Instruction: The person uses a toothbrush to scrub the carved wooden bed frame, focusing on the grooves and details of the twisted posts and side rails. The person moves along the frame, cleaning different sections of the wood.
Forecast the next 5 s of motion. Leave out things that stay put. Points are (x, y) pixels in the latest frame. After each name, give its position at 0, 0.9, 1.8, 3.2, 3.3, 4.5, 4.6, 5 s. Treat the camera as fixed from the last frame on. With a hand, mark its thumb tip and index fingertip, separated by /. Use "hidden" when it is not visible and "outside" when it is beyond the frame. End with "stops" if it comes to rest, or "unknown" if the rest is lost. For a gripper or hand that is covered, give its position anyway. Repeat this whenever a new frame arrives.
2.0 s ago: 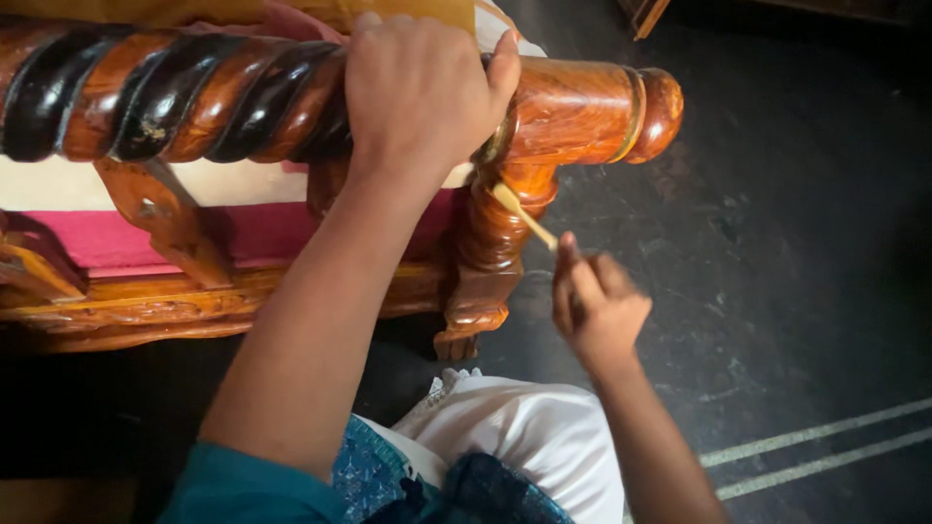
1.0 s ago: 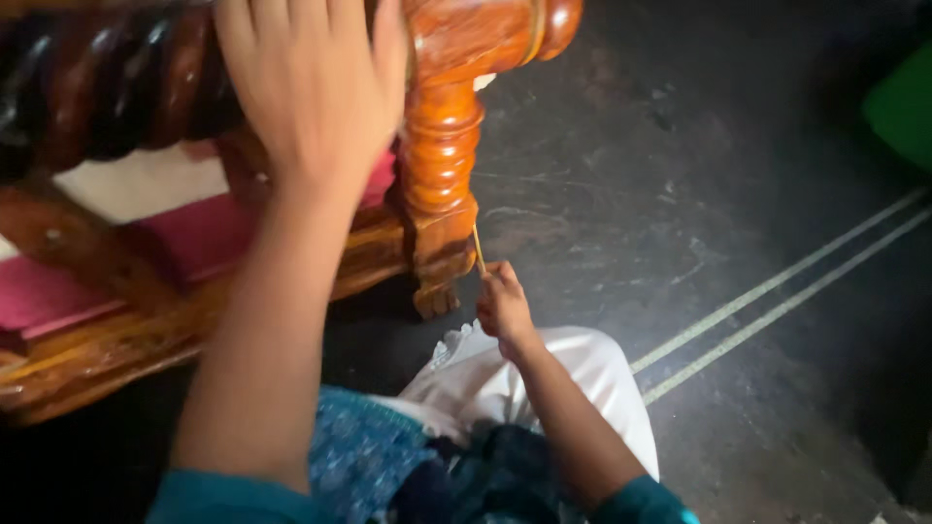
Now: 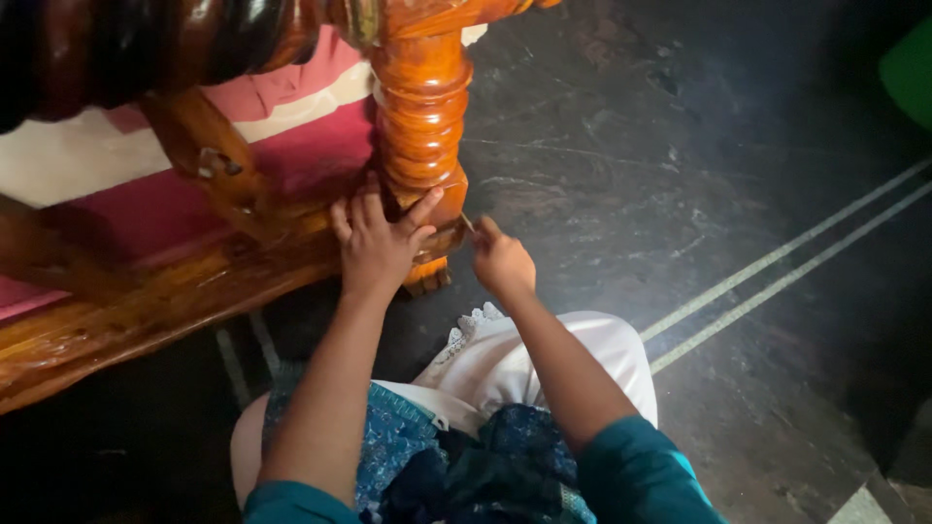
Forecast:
yellowish toothbrush: (469, 224) (483, 245) (462, 210) (474, 238) (480, 232) (386, 263) (383, 242) (396, 246)
left hand: (434, 226)/(437, 186) (429, 229)/(436, 194) (442, 267)/(401, 185) (420, 253)/(397, 192) (423, 254)/(396, 194) (397, 282)/(403, 280) (382, 271)/(385, 264) (395, 278)/(389, 268)
right hand: (479, 238)/(479, 231) (508, 259)/(501, 250) (501, 229)/(489, 219) (512, 233)/(499, 228) (514, 227)/(502, 221) (457, 297)/(443, 272) (507, 177)/(519, 134) (470, 149)/(478, 124)

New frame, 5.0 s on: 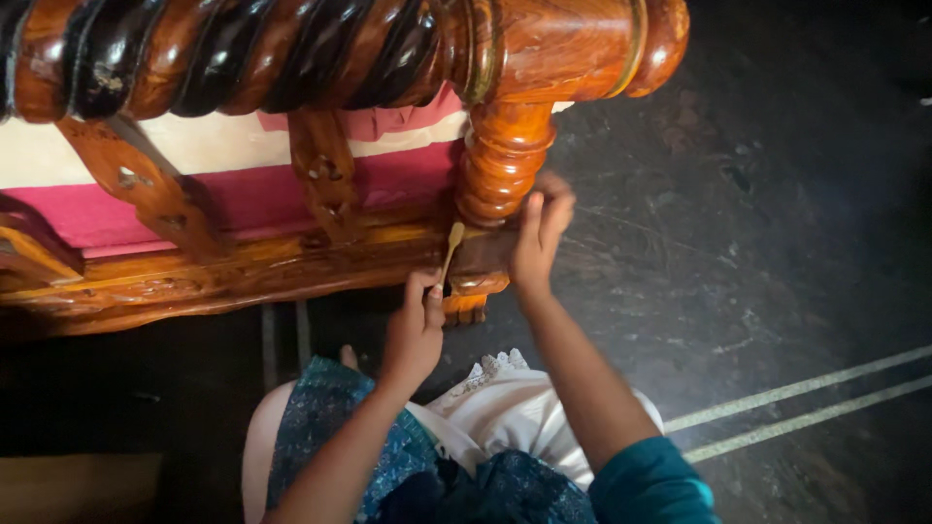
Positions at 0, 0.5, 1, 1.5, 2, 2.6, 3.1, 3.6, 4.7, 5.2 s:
yellowish toothbrush: (447, 261) (500, 251) (474, 258) (404, 246) (432, 266) (436, 288) (405, 276) (318, 298) (419, 278) (437, 295)
left hand: (439, 288)/(436, 278) (480, 271)/(480, 257) (456, 294)/(455, 273) (401, 286)/(393, 265) (424, 255)/(421, 245) (419, 317)/(420, 302) (373, 289)/(386, 277) (294, 324)/(299, 307) (382, 304)/(405, 278) (441, 327)/(442, 311)
right hand: (534, 191)/(547, 171) (482, 259)/(514, 226) (492, 262)/(525, 223) (461, 189)/(544, 152) (466, 193)/(546, 159) (466, 194)/(544, 158) (469, 195)/(550, 159) (468, 192)/(547, 157) (467, 194)/(547, 157) (485, 304)/(496, 291)

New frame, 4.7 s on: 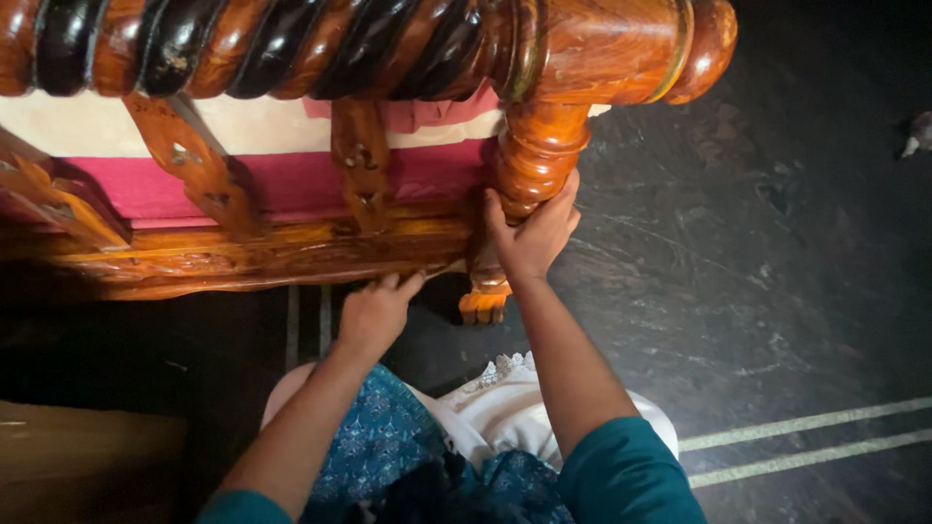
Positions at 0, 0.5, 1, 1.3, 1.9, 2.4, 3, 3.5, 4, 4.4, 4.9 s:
yellowish toothbrush: (435, 272) (451, 291) (530, 294) (510, 281) (497, 314) (517, 324) (507, 321) (283, 267) (169, 227) (148, 209) (145, 235)
left hand: (398, 294)/(421, 271) (453, 322)/(455, 307) (458, 269)/(462, 235) (469, 247)/(470, 212) (458, 275)/(477, 255) (466, 277)/(465, 266) (404, 270)/(395, 280) (293, 284)/(307, 282) (175, 268)/(199, 249) (141, 239)/(183, 223) (148, 270)/(159, 261)
right hand: (488, 193)/(569, 161) (498, 304)/(510, 292) (554, 317)/(550, 310) (540, 304)/(534, 279) (534, 330)/(519, 307) (547, 344)/(540, 335) (534, 342)/(527, 333) (368, 293)/(363, 286) (262, 242)/(243, 216) (312, 296)/(283, 243) (312, 294)/(286, 243)

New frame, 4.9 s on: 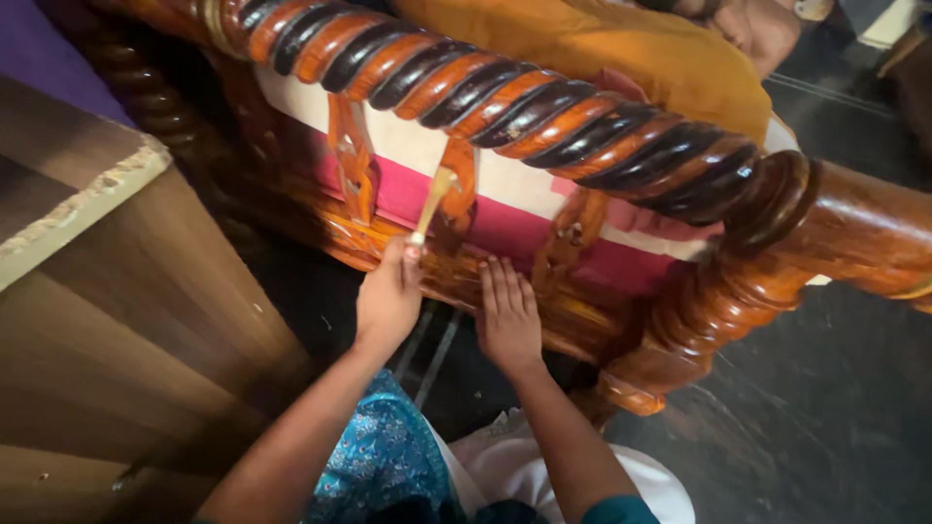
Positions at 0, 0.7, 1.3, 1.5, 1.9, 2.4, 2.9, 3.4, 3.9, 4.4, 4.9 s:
yellowish toothbrush: (425, 218) (452, 239) (448, 233) (437, 271) (421, 253) (421, 276) (360, 239) (344, 254) (352, 233) (332, 183) (354, 205)
left hand: (417, 241)/(421, 238) (437, 257)/(445, 255) (427, 257)/(433, 255) (419, 276)/(423, 283) (400, 265)/(404, 275) (402, 289)/(410, 301) (342, 259)/(343, 258) (340, 283)/(334, 270) (360, 256)/(362, 247) (338, 217)/(341, 203) (337, 254)/(339, 219)
right hand: (481, 308)/(488, 262) (480, 312)/(488, 260) (486, 308)/(488, 262) (485, 305)/(489, 261) (479, 309)/(490, 259) (479, 307)/(486, 256) (466, 294)/(476, 259) stops

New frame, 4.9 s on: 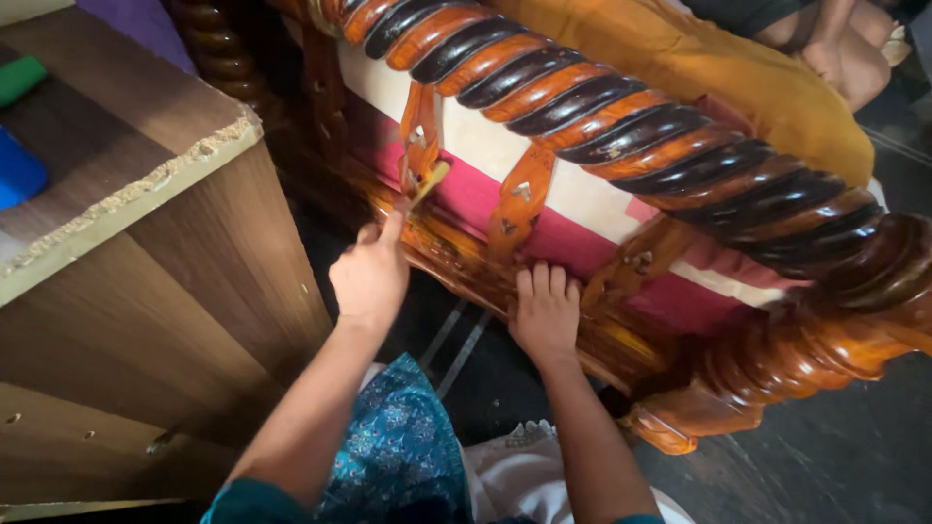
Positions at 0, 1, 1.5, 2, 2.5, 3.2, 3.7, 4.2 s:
yellowish toothbrush: (417, 198) (400, 144) (405, 143) (359, 194) (356, 193) (399, 227) (334, 178) (421, 253)
left hand: (391, 244)/(400, 210) (396, 181)/(398, 160) (405, 184)/(404, 163) (371, 224)/(363, 210) (363, 216)/(353, 196) (387, 239)/(375, 225) (331, 190)/(326, 175) (425, 283)/(419, 273)
right hand: (512, 302)/(525, 271) (514, 304)/(523, 267) (500, 198)/(573, 170) (523, 157)/(562, 141) (527, 156)/(570, 143) (525, 154)/(563, 139) (524, 154)/(567, 138) (521, 154)/(561, 143)

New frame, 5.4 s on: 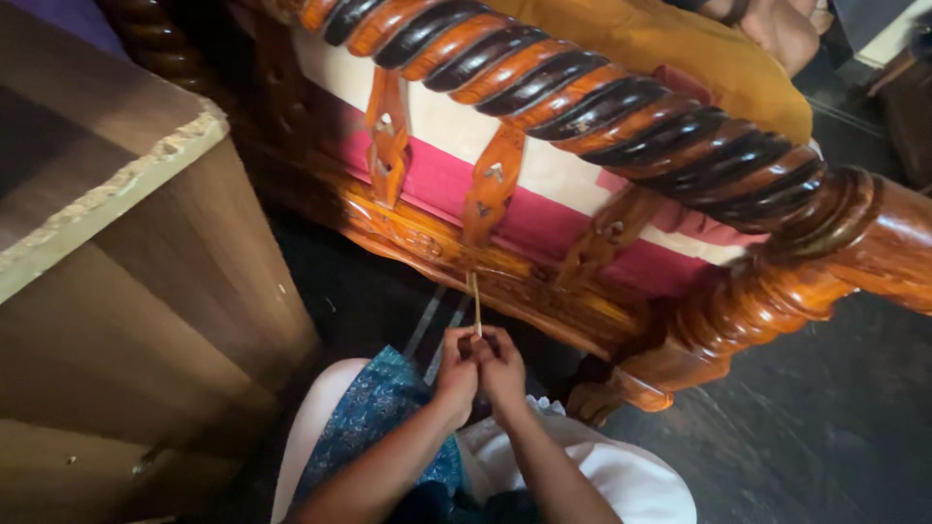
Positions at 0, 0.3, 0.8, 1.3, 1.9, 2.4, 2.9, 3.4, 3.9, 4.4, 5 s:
yellowish toothbrush: (478, 314) (497, 314) (506, 319) (527, 325) (589, 359) (556, 347) (518, 333) (507, 290) (513, 293) (538, 327) (521, 307)
left hand: (479, 343)/(474, 333) (483, 348)/(489, 334) (459, 312)/(468, 285) (456, 317)/(470, 283) (452, 317)/(466, 284) (454, 313)/(467, 285) (490, 323)/(496, 309) (491, 302)/(489, 296) (483, 303)/(488, 295) (520, 326)/(520, 314) (504, 301)/(497, 297)
right hand: (476, 337)/(473, 332) (506, 334)/(510, 334) (519, 339)/(522, 339) (540, 348)/(546, 353) (579, 358)/(567, 366) (570, 358)/(555, 365) (513, 350)/(518, 352) (611, 319)/(625, 296) (605, 322)/(616, 294) stops

